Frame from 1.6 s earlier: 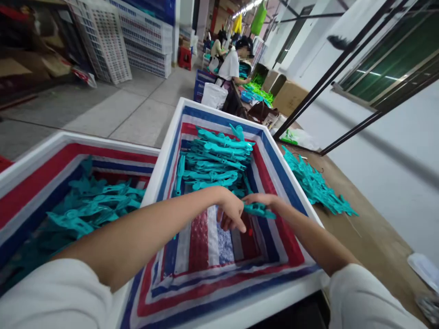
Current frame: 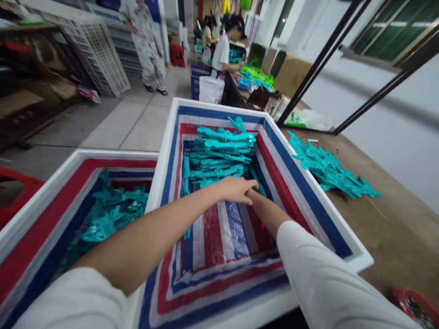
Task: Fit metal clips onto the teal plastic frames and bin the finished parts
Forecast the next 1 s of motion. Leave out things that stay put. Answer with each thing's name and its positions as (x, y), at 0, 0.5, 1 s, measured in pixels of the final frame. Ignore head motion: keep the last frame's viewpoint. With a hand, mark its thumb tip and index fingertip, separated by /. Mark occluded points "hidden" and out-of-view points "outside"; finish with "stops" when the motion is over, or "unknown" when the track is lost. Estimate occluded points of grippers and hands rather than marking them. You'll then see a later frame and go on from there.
teal plastic frame: hidden (261, 206) (257, 156)
left hand: (248, 205)/(256, 191) (236, 233)/(227, 212) (273, 206)/(270, 180)

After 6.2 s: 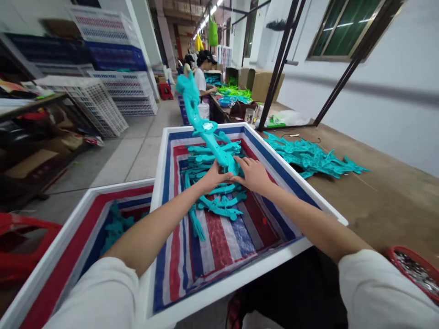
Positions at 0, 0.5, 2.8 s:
teal plastic frame: (209, 133) (250, 139) hidden
left hand: (238, 173)/(231, 157) (242, 183)/(232, 176) unknown
right hand: (231, 176)/(233, 158) (265, 147)/(256, 157) (248, 205)/(243, 192)

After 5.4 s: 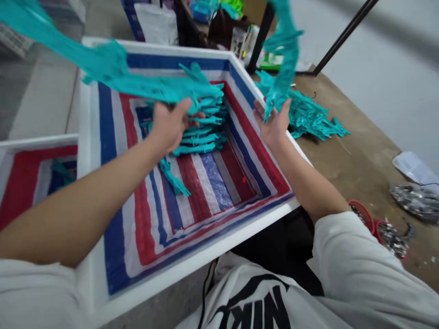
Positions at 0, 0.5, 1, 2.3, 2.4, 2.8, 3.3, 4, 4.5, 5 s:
white crate with striped liner: (189, 164) (189, 164) (189, 164) (189, 164) (189, 164) (220, 170) (220, 153) (222, 155) (209, 140) (195, 129)
teal plastic frame: hidden hidden hidden (51, 64) (50, 82) hidden hidden hidden hidden hidden
left hand: (198, 95)/(194, 92) (213, 138)/(211, 141) (214, 176)/(209, 170) (174, 84)/(161, 75) (172, 82)/(162, 78) (220, 178)/(216, 164) (197, 243)/(191, 222) unknown

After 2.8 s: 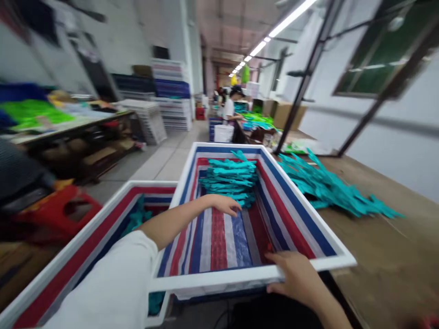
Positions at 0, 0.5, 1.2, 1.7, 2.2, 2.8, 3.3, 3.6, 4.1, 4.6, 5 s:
white crate with striped liner: (244, 219) (244, 205) (241, 206) (234, 194) (226, 187) (229, 180) (236, 185) (238, 184) (237, 177) (228, 178) (221, 177)
left hand: (242, 223)/(240, 212) (215, 287)/(214, 263) unknown
right hand: (270, 274)/(262, 251) (273, 252)/(273, 251) (313, 249)/(304, 249) (285, 225)/(286, 230) (279, 215)/(277, 217) (270, 204)/(271, 207) (267, 213)/(274, 209) (280, 220)/(277, 213) (291, 238)/(287, 236) (303, 271)/(297, 270) (308, 287)/(303, 285)

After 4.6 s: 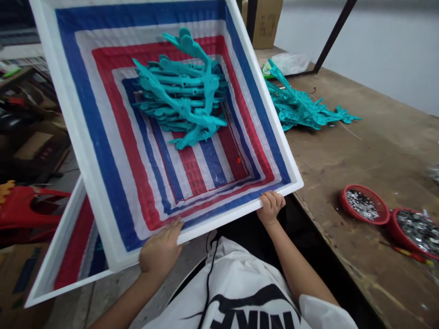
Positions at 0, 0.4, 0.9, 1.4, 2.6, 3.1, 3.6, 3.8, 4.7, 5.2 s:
white crate with striped liner: (178, 128) (169, 129) (174, 134) (177, 124) (172, 134) (167, 121) (178, 165) (171, 183) (192, 147) (186, 141)
stack of teal plastic frames: (182, 96) (182, 96) (182, 96) (182, 96) (212, 171) (210, 182) (209, 205) (208, 206) (186, 173) (186, 173)
left hand: (173, 240)/(183, 223) (172, 256)/(188, 234) (175, 263)/(191, 240) (191, 247)/(199, 236) (214, 137)/(203, 144) (212, 144)/(206, 140) (224, 175)/(221, 171) (208, 184)/(205, 186) (140, 208)/(125, 216) (149, 177)/(132, 177)
right hand: (261, 197)/(257, 198) (265, 207)/(260, 207) (268, 214)/(262, 215) (263, 216)/(262, 215) (266, 219)/(260, 218) (263, 215)/(260, 212) (266, 214)/(262, 211) (259, 191)/(252, 186) (238, 177)/(235, 170) (225, 154)/(235, 156)

